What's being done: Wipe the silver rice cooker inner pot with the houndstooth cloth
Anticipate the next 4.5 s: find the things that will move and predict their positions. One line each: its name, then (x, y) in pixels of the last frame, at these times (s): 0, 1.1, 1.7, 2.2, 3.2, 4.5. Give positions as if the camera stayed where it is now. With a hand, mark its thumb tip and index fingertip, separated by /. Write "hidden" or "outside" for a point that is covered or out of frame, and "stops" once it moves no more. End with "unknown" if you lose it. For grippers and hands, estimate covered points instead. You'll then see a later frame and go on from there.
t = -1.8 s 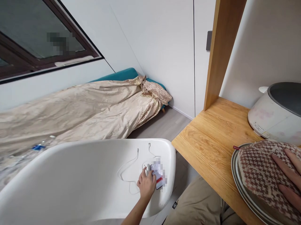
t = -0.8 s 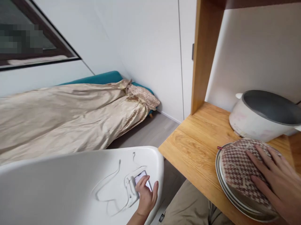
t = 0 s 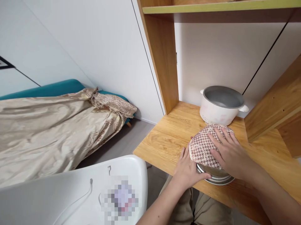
brown and white houndstooth cloth: (210, 146) (205, 144) (203, 144) (215, 137) (203, 150) (213, 138)
left hand: (211, 179)/(201, 145) (207, 176)/(198, 147) (207, 176)/(199, 147) (207, 176)/(195, 144) (205, 175)/(196, 144) (208, 176)/(195, 142)
right hand: (212, 149)/(208, 135) (209, 147)/(207, 131) (206, 148)/(207, 131) (222, 133)/(222, 131) (211, 158)/(201, 145) (215, 141)/(217, 127)

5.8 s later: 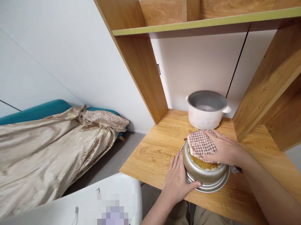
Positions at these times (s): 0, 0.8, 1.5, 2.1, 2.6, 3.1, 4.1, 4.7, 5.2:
right hand: (203, 154)/(202, 131) (210, 146)/(204, 131) (207, 145)/(205, 130) (205, 145)/(204, 130) (206, 147)/(206, 131) (203, 154)/(206, 135) (196, 158)/(200, 146) (198, 151)/(198, 134) (203, 156)/(203, 138)

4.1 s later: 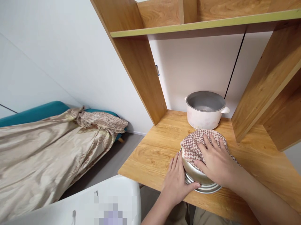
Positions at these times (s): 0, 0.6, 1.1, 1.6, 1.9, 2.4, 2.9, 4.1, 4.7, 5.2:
brown and white houndstooth cloth: (202, 148) (200, 147) (203, 149) (196, 155) (198, 150) (203, 143) (202, 148) (202, 143) (206, 138) (201, 147)
left hand: (199, 184)/(184, 152) (200, 185)/(183, 151) (199, 186)/(183, 152) (198, 185)/(190, 156) (199, 186)/(186, 153) (199, 186)/(183, 152) stops
right hand: (195, 159)/(199, 147) (197, 152)/(197, 135) (202, 157)/(202, 138) (186, 167)/(185, 145) (191, 154)/(190, 137) (201, 146)/(209, 129) (197, 157)/(206, 133) (202, 142)/(208, 133) (207, 137)/(210, 135) (198, 155)/(205, 132)

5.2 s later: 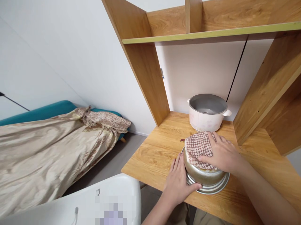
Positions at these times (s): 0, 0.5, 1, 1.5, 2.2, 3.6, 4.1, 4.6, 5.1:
brown and white houndstooth cloth: (202, 149) (204, 143) (208, 137) (207, 139) (209, 140) (208, 142) (207, 143) (207, 142) (206, 144)
right hand: (200, 156)/(207, 133) (202, 141)/(211, 136) (210, 137)/(212, 137) (208, 138)/(211, 138) (215, 141)/(208, 134) (210, 144)/(210, 139) (209, 144)/(210, 138) (210, 142)/(211, 140) (206, 147)/(209, 137)

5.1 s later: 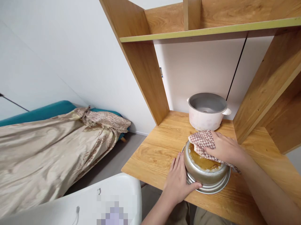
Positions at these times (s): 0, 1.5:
brown and white houndstooth cloth: (206, 142) (199, 154)
left hand: (200, 183)/(186, 152) (200, 186)/(191, 156)
right hand: (206, 146)/(209, 135) (191, 165)/(194, 140)

